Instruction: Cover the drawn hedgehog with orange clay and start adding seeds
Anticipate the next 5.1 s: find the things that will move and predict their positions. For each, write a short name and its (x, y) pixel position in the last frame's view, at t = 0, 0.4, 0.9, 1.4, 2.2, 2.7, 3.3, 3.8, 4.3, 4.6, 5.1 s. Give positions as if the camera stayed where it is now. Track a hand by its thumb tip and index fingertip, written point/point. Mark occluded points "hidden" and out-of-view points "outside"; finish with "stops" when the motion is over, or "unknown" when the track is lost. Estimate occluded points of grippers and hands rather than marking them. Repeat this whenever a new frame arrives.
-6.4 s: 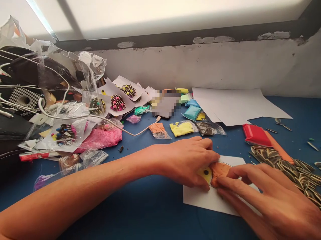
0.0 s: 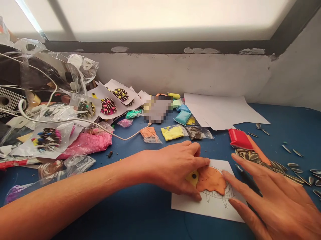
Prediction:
left hand: (202, 201)/(202, 174) (198, 198)/(201, 173) (185, 147)/(200, 146) (187, 153)/(195, 155) (189, 192)/(194, 166) (191, 197)/(195, 166) (192, 197)/(199, 172) (192, 196)/(198, 176) (191, 196)/(194, 172) stops

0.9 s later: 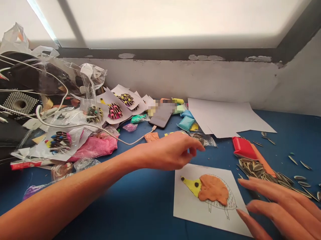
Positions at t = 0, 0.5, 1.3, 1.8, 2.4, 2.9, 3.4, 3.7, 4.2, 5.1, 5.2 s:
left hand: (188, 156)/(203, 155) (189, 161)/(197, 163) (191, 201)/(197, 174) (193, 206)/(198, 175) (193, 206)/(201, 181) (194, 205)/(200, 185) (193, 205)/(196, 181) (192, 204)/(195, 180) (192, 205)/(195, 182) (193, 205)/(198, 183) (193, 205)/(200, 182)

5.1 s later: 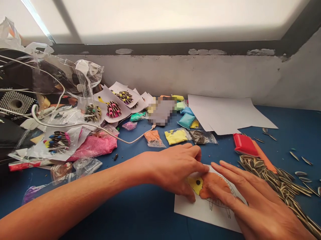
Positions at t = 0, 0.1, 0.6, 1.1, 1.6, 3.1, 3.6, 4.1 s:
paper with clay hedgehog drawing: (210, 193) (210, 193) (209, 193) (209, 193) (216, 200) stops
small bag of orange clay: (154, 139) (154, 139) (154, 139) (154, 139) (154, 139) (142, 147) (145, 143) (154, 138)
left hand: (194, 202)/(199, 180) (194, 202)/(201, 179) (194, 203)/(200, 178) (195, 202)/(200, 179) (191, 147)/(201, 144) (155, 130)/(163, 129) (159, 123)/(164, 122) (157, 136)/(155, 136)
right hand: (234, 199)/(208, 183) (231, 202)/(206, 186) (230, 204)/(205, 189) (232, 208)/(207, 186) (243, 186)/(242, 189) unknown

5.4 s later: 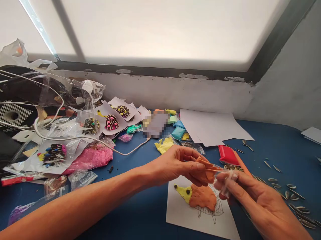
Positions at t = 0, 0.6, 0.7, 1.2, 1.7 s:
small bag of orange clay: (213, 175) (213, 176) (212, 176) (214, 179) (217, 184)
left hand: (216, 167)/(211, 168) (218, 169)/(206, 168) (219, 171)/(210, 170) (217, 183)/(213, 180) (228, 190)/(212, 188)
right hand: (222, 179)/(217, 190) (224, 186)/(215, 174) (223, 186)/(215, 174) (216, 189)/(210, 180) (213, 190)/(213, 192)

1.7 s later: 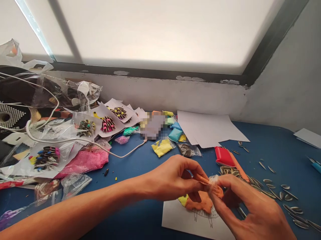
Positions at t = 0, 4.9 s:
small bag of orange clay: (212, 186) (156, 160)
left hand: (222, 192)/(208, 190) (155, 151)/(160, 157)
right hand: (209, 192)/(209, 194) (221, 184)/(215, 181)

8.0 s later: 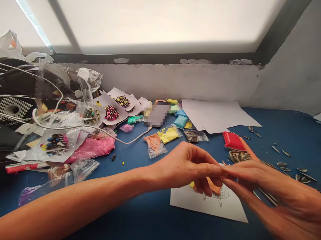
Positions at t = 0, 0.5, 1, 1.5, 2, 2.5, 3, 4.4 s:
small pinch of orange clay: (223, 173) (227, 171) (241, 160) (223, 168) (222, 173) (222, 172) (225, 173) (214, 170)
left hand: (245, 170)/(227, 183) (243, 170)/(225, 184) (233, 176)/(223, 183) (198, 152)/(215, 161) (236, 187)/(217, 186) (235, 182)/(218, 183) (239, 183)/(223, 184) (209, 207)/(195, 181)
right hand: (228, 185)/(220, 173) (231, 184)/(224, 171) (241, 167)/(237, 163) (226, 171)/(221, 171) (225, 180)/(220, 172) (225, 182)/(219, 169) (226, 183)/(223, 171) (228, 176)/(218, 171)

